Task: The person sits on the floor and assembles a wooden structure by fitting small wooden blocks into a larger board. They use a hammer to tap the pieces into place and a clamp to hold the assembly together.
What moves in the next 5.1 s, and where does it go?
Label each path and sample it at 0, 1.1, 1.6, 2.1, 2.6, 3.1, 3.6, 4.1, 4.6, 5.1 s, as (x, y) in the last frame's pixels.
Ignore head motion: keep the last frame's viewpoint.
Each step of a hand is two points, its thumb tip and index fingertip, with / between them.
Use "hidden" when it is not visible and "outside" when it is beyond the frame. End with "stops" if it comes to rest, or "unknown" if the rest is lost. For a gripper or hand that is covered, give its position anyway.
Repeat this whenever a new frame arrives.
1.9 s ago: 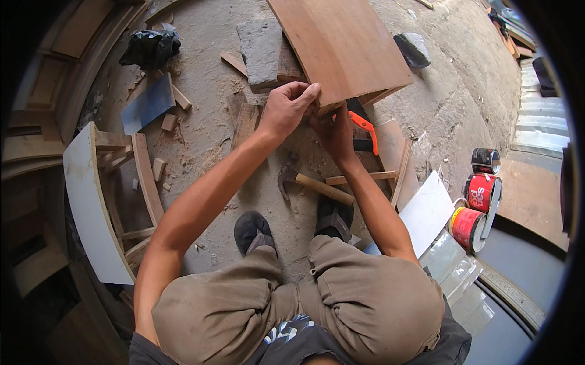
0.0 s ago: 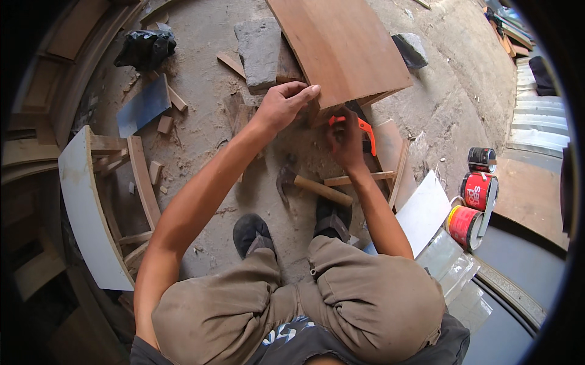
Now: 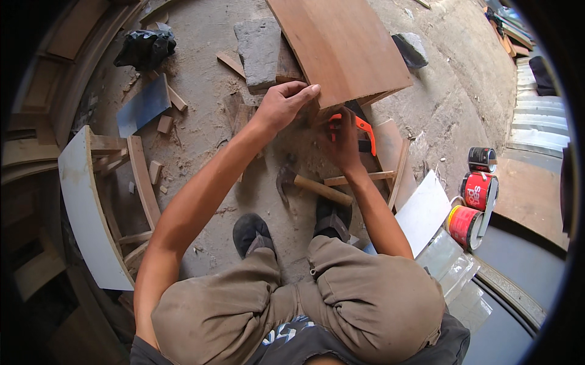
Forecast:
right hand: (318, 125)/(334, 106) (307, 119)/(326, 99) (307, 119)/(327, 100) (307, 118)/(328, 99) (306, 119)/(327, 97) (308, 120)/(328, 100) (310, 115)/(325, 92) stops

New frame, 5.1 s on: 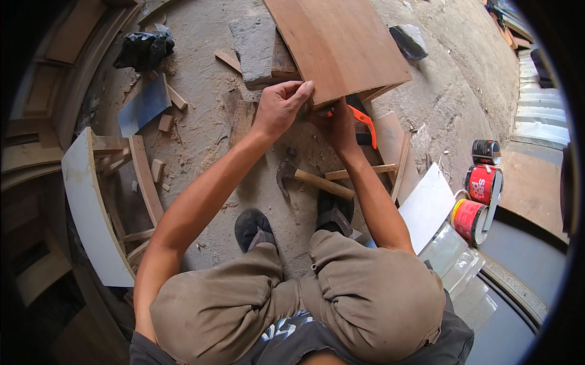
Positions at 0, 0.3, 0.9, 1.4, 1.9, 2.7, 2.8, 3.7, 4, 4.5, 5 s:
left hand: (310, 84)/(313, 87) (311, 85)/(314, 88) (312, 85)/(309, 88) (268, 89)/(269, 88) (253, 117)/(255, 116) (290, 108)/(288, 90) (311, 109)/(307, 86) (315, 106)/(311, 88) (315, 106)/(310, 88) (317, 107)/(314, 88) (319, 86)/(320, 90)
right hand: (308, 110)/(321, 85) (307, 111)/(322, 84) (332, 105)/(341, 83) (331, 87)/(335, 78) stops

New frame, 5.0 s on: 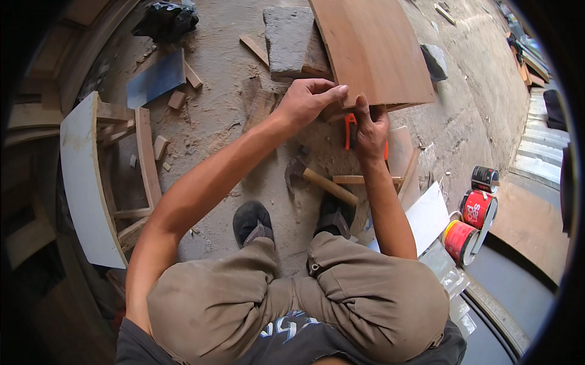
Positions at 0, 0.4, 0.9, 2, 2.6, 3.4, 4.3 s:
left hand: (347, 90)/(345, 93) (344, 90)/(341, 91) (348, 88)/(342, 87) (335, 114)/(336, 89) (336, 106)/(338, 89) (345, 111)/(346, 97) (191, 42)/(176, 30)
right hand: (360, 97)/(361, 88) (377, 114)/(369, 107) (385, 109)/(371, 107) (359, 97)/(357, 92) (357, 97)/(358, 91) (360, 98)/(361, 93) (360, 101)/(356, 90)

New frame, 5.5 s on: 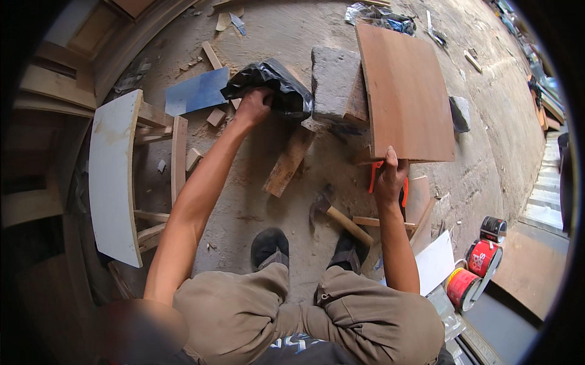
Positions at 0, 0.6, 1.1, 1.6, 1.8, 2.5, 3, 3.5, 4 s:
black plastic bag: (270, 87) (260, 87) (260, 90) (256, 91) (262, 89) (257, 86) stops
small nail: hidden hidden hidden hidden hidden (259, 85) (391, 145) (379, 142) (380, 144)
left hand: (273, 95)/(273, 92) (271, 92)/(267, 82) (273, 93)/(273, 94) (268, 98)/(267, 96) (272, 100)/(269, 97) (259, 87)/(258, 83) (381, 143)/(388, 139) (374, 142)/(380, 140) (376, 144)/(382, 141)
right hand: (391, 150)/(393, 137) (394, 151)/(396, 138) (394, 150)/(394, 138) (394, 151)/(389, 140) (395, 152)/(395, 143) (391, 146)/(387, 136) (388, 148)/(390, 135) (370, 159)/(387, 138) (362, 159)/(382, 143)

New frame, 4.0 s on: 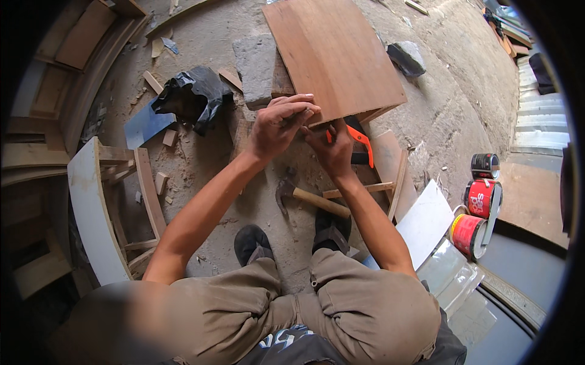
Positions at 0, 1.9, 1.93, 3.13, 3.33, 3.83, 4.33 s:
right hand: (305, 132)/(322, 110) (304, 128)/(324, 109) (304, 128)/(324, 108) (306, 130)/(325, 109) (305, 137)/(326, 121) (299, 127)/(326, 103) (299, 122)/(328, 104)

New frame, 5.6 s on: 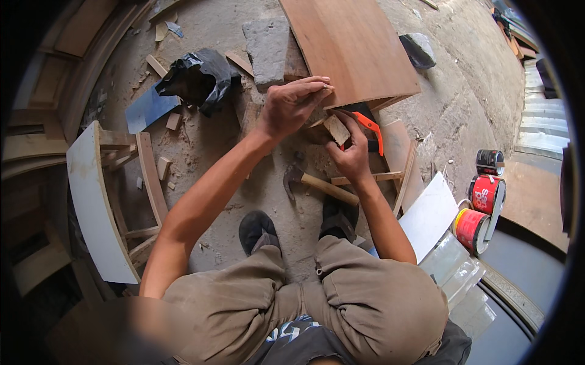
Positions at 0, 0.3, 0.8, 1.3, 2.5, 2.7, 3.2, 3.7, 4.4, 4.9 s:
short wooden block: (331, 130) (335, 135) (321, 155) (325, 138) (331, 114) stops
right hand: (326, 139)/(333, 115) (342, 134)/(358, 122) (341, 174)/(340, 150) (341, 155)/(336, 134) (312, 119)/(335, 95) stops

